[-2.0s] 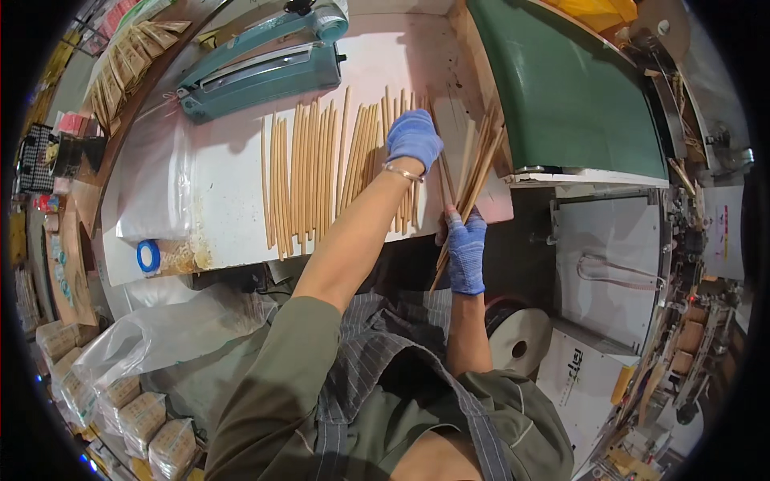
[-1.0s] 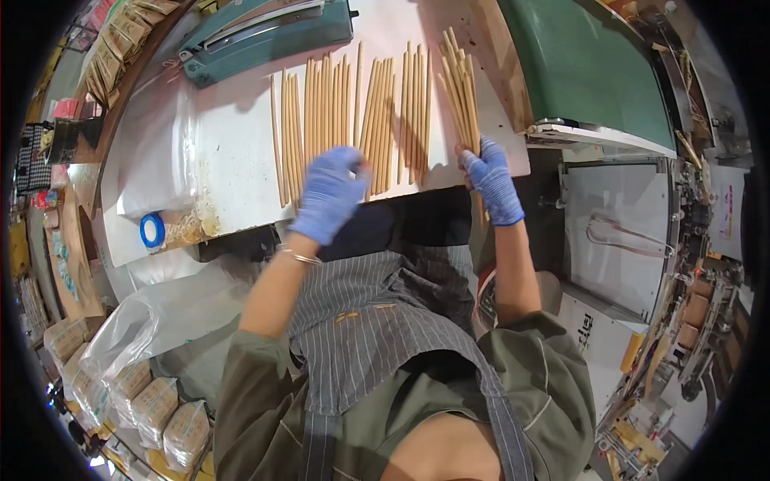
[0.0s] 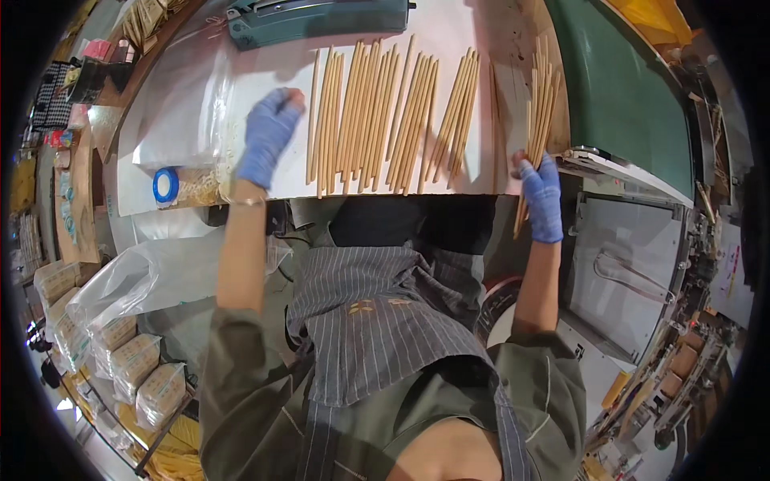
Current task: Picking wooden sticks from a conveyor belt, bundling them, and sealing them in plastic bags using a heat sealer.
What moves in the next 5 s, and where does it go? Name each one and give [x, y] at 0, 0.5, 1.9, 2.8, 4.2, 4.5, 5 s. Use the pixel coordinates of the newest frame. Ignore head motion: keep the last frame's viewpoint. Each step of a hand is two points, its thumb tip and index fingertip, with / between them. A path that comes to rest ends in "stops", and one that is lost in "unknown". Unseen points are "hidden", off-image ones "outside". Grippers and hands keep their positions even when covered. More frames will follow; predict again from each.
small bundle of wooden sticks: [537, 126] [533, 123] [474, 102] [564, 62] [520, 168] [511, 88] [497, 110]
large bunch of wooden sticks: [385, 117] [385, 117] [409, 112] [408, 21] [392, 105] [436, 129] [426, 158]
left hand: [311, 101]/[309, 97] [402, 121]/[390, 120] [436, 115]/[392, 65] [439, 52]/[418, 2] [432, 120]/[417, 106] [445, 150]/[443, 119] [435, 161]/[435, 133]
right hand: [524, 156]/[521, 154] [515, 148]/[514, 147] [456, 115]/[449, 112] [506, 83]/[496, 65] [463, 192]/[463, 186] [431, 158]/[457, 107] [421, 186]/[433, 138]

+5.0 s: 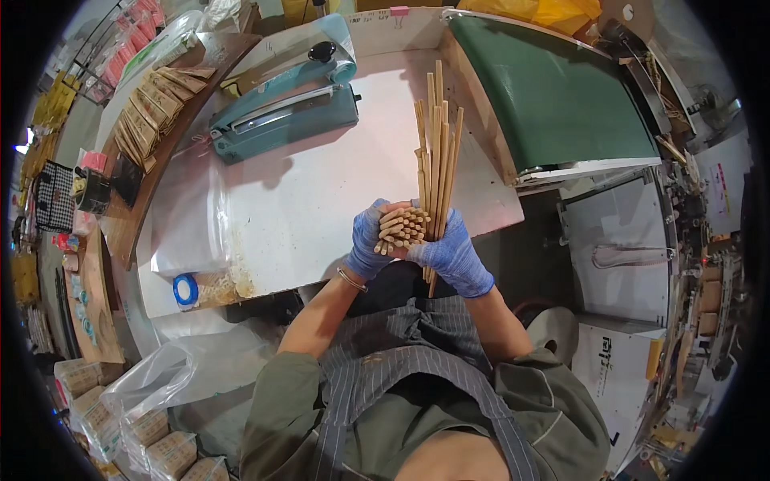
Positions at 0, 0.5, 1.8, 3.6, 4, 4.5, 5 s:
small bundle of wooden sticks: [438, 174] [476, 199] hidden hidden hidden hidden hidden
large bunch of wooden sticks: [401, 227] [401, 232] [727, 213] hidden hidden hidden hidden
few loose thin wooden sticks: hidden hidden [693, 343] [693, 343] [693, 343] [693, 343] [648, 351]
left hand: [408, 228]/[401, 205] [403, 233]/[404, 216] [734, 214]/[723, 223] unknown
right hand: [397, 252]/[396, 212] [417, 267]/[422, 232] unknown

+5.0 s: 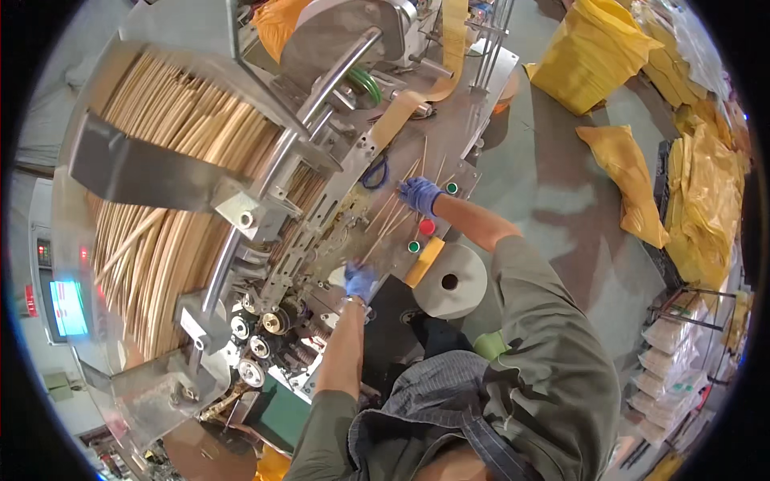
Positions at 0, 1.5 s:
left hand: [371, 262]/[365, 259] [104, 423]/[94, 402]

